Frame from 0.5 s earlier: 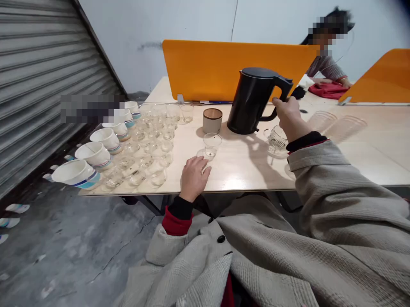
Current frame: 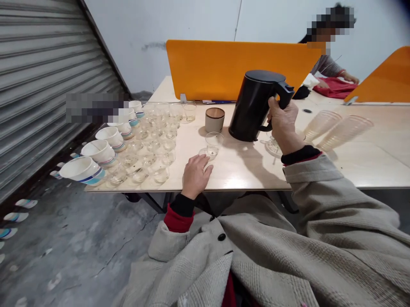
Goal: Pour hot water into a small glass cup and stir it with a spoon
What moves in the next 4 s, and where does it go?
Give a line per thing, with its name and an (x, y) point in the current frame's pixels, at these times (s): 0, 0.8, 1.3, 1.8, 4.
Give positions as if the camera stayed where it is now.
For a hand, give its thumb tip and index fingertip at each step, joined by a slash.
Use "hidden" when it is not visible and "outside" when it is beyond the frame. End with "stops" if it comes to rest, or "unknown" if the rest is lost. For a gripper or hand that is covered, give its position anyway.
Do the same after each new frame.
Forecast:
black electric kettle: (255, 106) (263, 131) (272, 147) (267, 150) (266, 150)
left hand: (210, 166)/(211, 158) (212, 166)/(213, 158) (266, 183)/(244, 148) (271, 179)/(253, 160) (270, 174)/(256, 157)
right hand: (265, 96)/(274, 104) (296, 122)/(305, 135) (324, 116)/(341, 137) unknown

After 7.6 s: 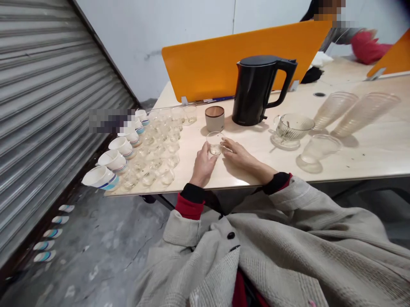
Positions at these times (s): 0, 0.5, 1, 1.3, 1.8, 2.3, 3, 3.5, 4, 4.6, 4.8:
right hand: (224, 152)/(218, 138) (225, 152)/(222, 141) (231, 151)/(226, 140) (232, 156)/(232, 144) (229, 159)/(233, 147) stops

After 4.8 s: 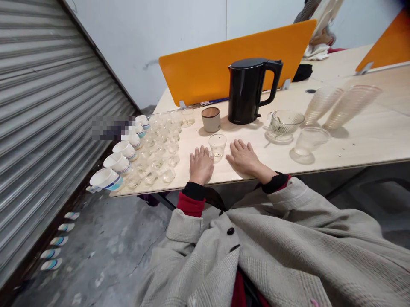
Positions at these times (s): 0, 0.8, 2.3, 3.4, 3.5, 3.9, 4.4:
small gold spoon: hidden hidden hidden (253, 121) (240, 126) (220, 141) (220, 145)
right hand: (228, 156)/(231, 145) (228, 156)/(231, 145) (252, 132)/(259, 117) (266, 122)/(262, 121) (253, 127)/(249, 127) (220, 140)/(219, 144) (221, 137)/(221, 141)

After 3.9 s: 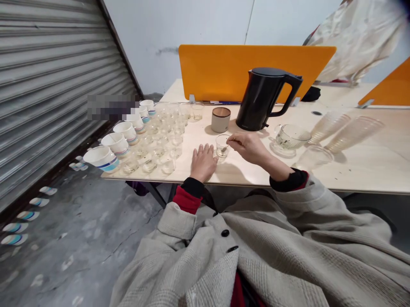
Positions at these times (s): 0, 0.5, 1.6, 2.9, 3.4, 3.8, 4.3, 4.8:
small gold spoon: (229, 142) (228, 145) (229, 145) (233, 141) (233, 139) (229, 143) (230, 142) (273, 124)
left hand: (216, 156)/(213, 145) (217, 156)/(214, 146) (216, 157)/(214, 148) (223, 153)/(216, 140) stops
right hand: (230, 140)/(227, 145) (231, 138)/(229, 142) (235, 137)/(233, 140) (238, 135)/(235, 139) (238, 134)/(234, 138) (232, 139)/(230, 144) (235, 136)/(233, 142) (290, 120)/(284, 122)

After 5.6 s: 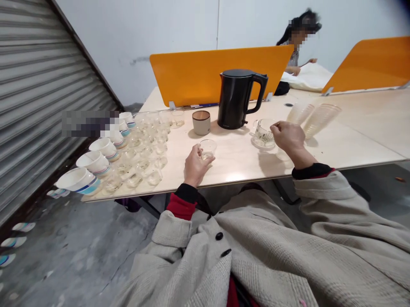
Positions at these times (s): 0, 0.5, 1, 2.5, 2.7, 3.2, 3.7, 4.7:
left hand: (212, 158)/(202, 145) (205, 160)/(200, 146) (200, 161)/(202, 152) (200, 159)/(201, 153) (200, 159)/(201, 153) (200, 159)/(201, 152) (201, 158)/(201, 152) (199, 161)/(198, 153)
right hand: (273, 127)/(271, 129) (240, 144)/(235, 136) unknown

